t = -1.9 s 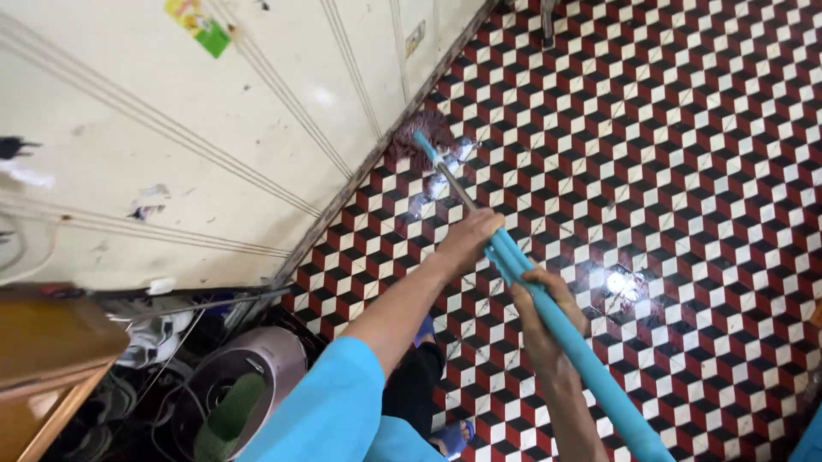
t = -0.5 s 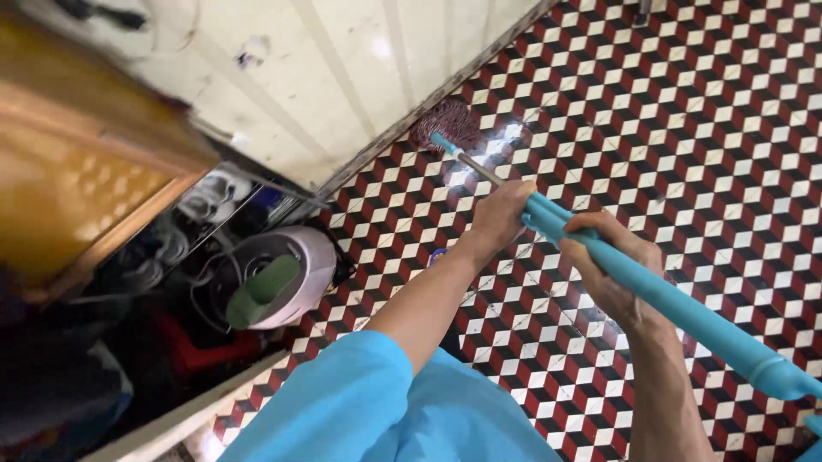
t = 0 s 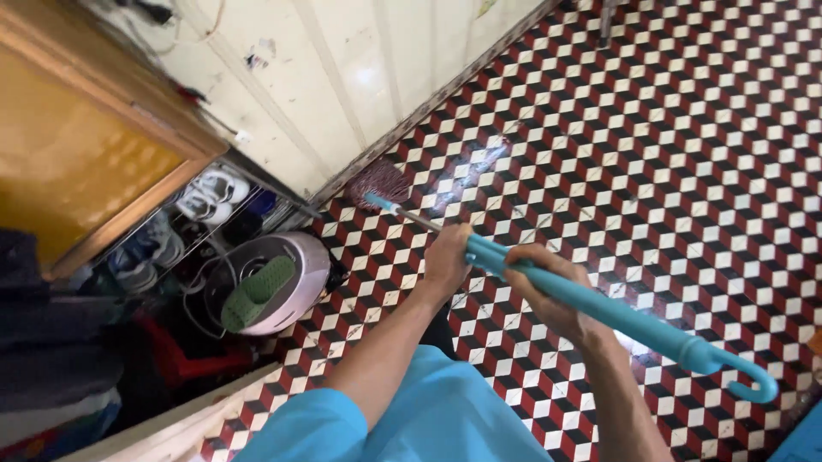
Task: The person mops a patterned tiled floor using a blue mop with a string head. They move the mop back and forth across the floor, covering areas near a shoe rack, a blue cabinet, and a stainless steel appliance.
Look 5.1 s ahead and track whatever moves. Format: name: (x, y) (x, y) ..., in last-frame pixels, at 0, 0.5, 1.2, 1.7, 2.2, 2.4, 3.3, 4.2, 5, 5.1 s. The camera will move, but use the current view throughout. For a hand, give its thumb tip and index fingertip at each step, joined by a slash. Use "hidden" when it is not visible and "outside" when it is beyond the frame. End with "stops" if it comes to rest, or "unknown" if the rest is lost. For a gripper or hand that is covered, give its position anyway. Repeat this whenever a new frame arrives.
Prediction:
blue-handled string mop: (478, 249) (537, 213) (556, 139) (595, 138) (585, 141) (589, 127) (586, 155) (592, 132) (591, 155) (579, 160)
left hand: (470, 256)/(476, 244) (530, 220)/(529, 213) (542, 153)/(552, 144) (590, 149)/(593, 138) (583, 145)/(583, 143) (587, 136)/(585, 134) (580, 166)/(580, 159) (577, 143)/(585, 136) (571, 173)/(574, 160) (558, 177)/(562, 164)
right hand: (507, 278)/(503, 263) (579, 234)/(576, 221) (573, 147)/(573, 140) (603, 145)/(604, 133) (590, 151)/(591, 140) (595, 137)/(595, 128) (597, 171)/(594, 159) (600, 143)/(604, 135) (615, 158)/(614, 156) (603, 162)/(600, 160)

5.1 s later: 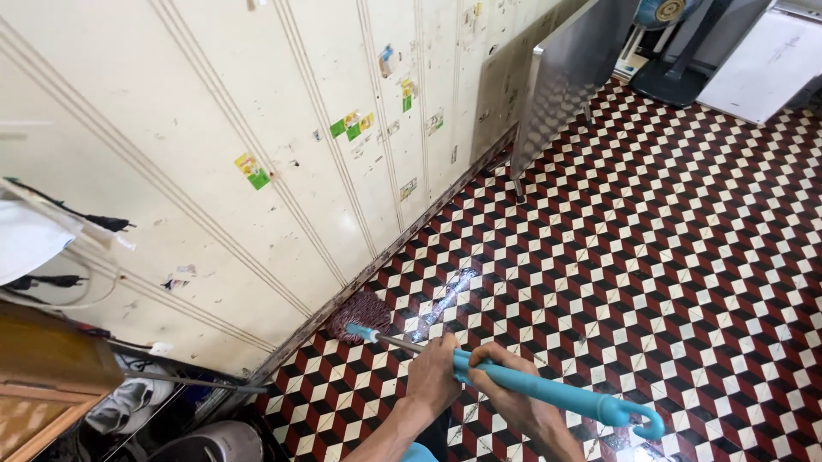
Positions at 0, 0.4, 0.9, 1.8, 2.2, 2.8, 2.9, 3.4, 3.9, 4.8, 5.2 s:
blue-handled string mop: (461, 361) (493, 368) (479, 336) (477, 231) (488, 194) (472, 258) (465, 273) (439, 374) (460, 285) (481, 233) (445, 298)
left hand: (455, 369)/(455, 357) (488, 364)/(490, 362) (482, 340)/(485, 336) (478, 254)/(490, 240) (484, 214)/(499, 204) (468, 277)/(485, 264) (469, 288)/(474, 277) (452, 381)/(451, 371) (468, 297)/(470, 293) (475, 256)/(493, 242) (449, 312)/(458, 305)
right hand: (470, 375)/(468, 371) (506, 383)/(501, 373) (474, 362)/(475, 348) (468, 232)/(471, 224) (474, 191)/(485, 183) (456, 266)/(466, 253) (448, 286)/(460, 271) (416, 408)/(431, 383) (442, 298)/(451, 289) (461, 238)/(472, 229) (419, 314)/(432, 299)

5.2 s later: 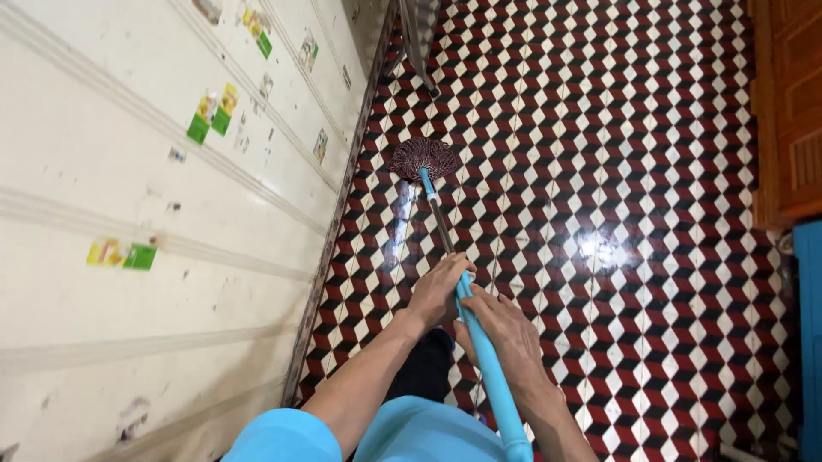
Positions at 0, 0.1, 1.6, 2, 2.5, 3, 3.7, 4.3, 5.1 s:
blue-handled string mop: (464, 282) (475, 329) (470, 175) (481, 289) (501, 413) (499, 322) (503, 182) (513, 133) (537, 239)
left hand: (467, 287)/(473, 275) (482, 330)/(486, 316) (459, 199)/(484, 173) (476, 302)/(495, 276) (503, 411)/(511, 394) (507, 320)/(511, 312) (502, 209)/(517, 184) (517, 162)/(520, 133) (533, 259)/(543, 233)
right hand: (455, 325)/(460, 301) (467, 381)/(474, 354) (457, 193)/(467, 176) (467, 331)/(477, 309) outside/(499, 446) (487, 361)/(494, 342) (490, 196)/(501, 180) (528, 165)/(501, 148) (547, 286)/(551, 248)

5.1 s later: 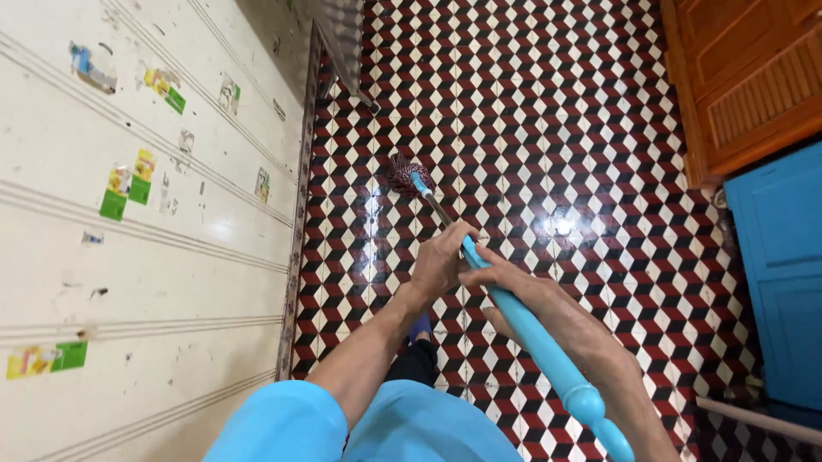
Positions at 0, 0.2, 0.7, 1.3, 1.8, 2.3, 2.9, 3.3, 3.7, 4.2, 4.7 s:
blue-handled string mop: (470, 249) (496, 306) (471, 303) (445, 173) (498, 296) (560, 413) (509, 237) (497, 176) (528, 263) outside (579, 368)
left hand: (478, 263)/(481, 238) (517, 299)/(499, 294) (464, 304)/(480, 290) (441, 188)/(454, 165) (490, 310)/(504, 280) (576, 423)/(574, 384) (500, 255)/(517, 230) (486, 199)/(504, 174) (526, 259)/(536, 254) outside (565, 365)/(583, 350)
right hand: (477, 302)/(472, 266) (508, 362)/(522, 331) (469, 357)/(473, 332) (440, 196)/(444, 179) (499, 365)/(503, 330) outside/(569, 436) (506, 266)/(510, 246) (489, 182)/(503, 169) (526, 311)/(531, 274) outside (584, 428)/(588, 392)

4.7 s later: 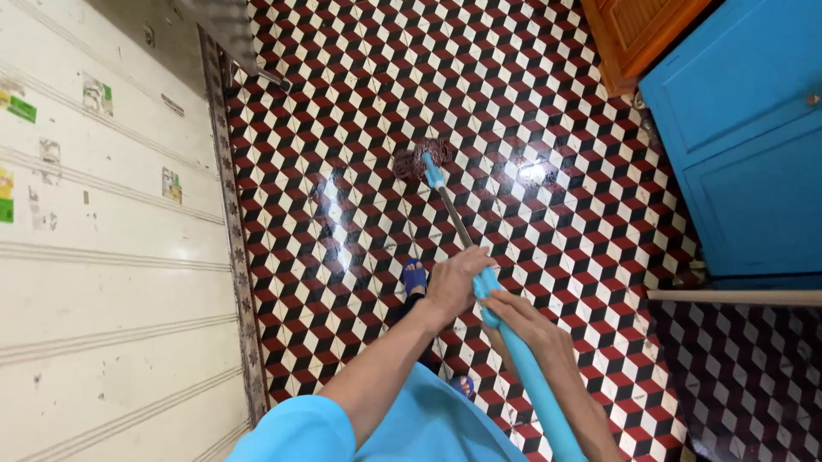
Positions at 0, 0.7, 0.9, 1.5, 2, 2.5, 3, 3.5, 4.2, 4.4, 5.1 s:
blue-handled string mop: (485, 280) (441, 97) (458, 118) (569, 322) (539, 251) (516, 116) (542, 106) (670, 255) (658, 217) (651, 161) (602, 50)
left hand: (483, 284)/(495, 265) (438, 128)/(454, 101) (462, 146)/(472, 125) (560, 331)/(571, 301) (528, 255)/(543, 235) (513, 138)/(520, 119) (529, 126)/(543, 109) (650, 250)/(652, 258) (631, 220)/(650, 211) (616, 177)/(636, 164) (583, 63)/(594, 65)
right hand: (488, 330)/(484, 296) (431, 111)/(432, 89) (452, 139)/(452, 121) (576, 395)/(575, 345) (542, 298)/(543, 267) (521, 127)/(520, 109) (552, 126)/(548, 102) (700, 311)/(696, 265) (685, 256)/(687, 220) (685, 183)/(688, 152) (620, 62)/(620, 39)

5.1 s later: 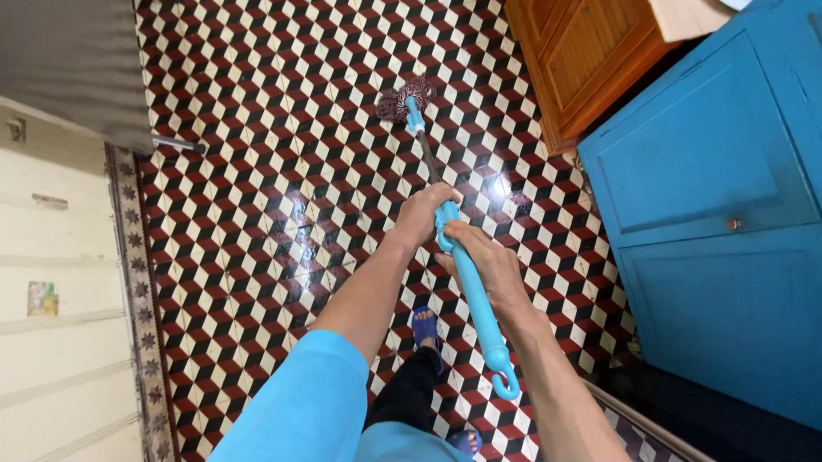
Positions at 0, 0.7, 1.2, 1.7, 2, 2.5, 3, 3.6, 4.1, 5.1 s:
blue-handled string mop: (447, 213) outside outside (529, 257) (511, 219) (600, 400) outside (596, 267) (616, 261) (692, 425)
left hand: (445, 206)/(460, 206) outside (591, 426)/(592, 434) (518, 263)/(529, 249) (503, 220)/(517, 203) (591, 383)/(595, 384) outside (576, 267)/(594, 258) (605, 256)/(613, 252) (666, 405)/(677, 410)
right hand: (443, 256)/(441, 230) outside outside (547, 308)/(544, 279) (518, 259)/(522, 229) outside/(614, 432) outside (610, 324)/(614, 290) (634, 318)/(638, 287) outside

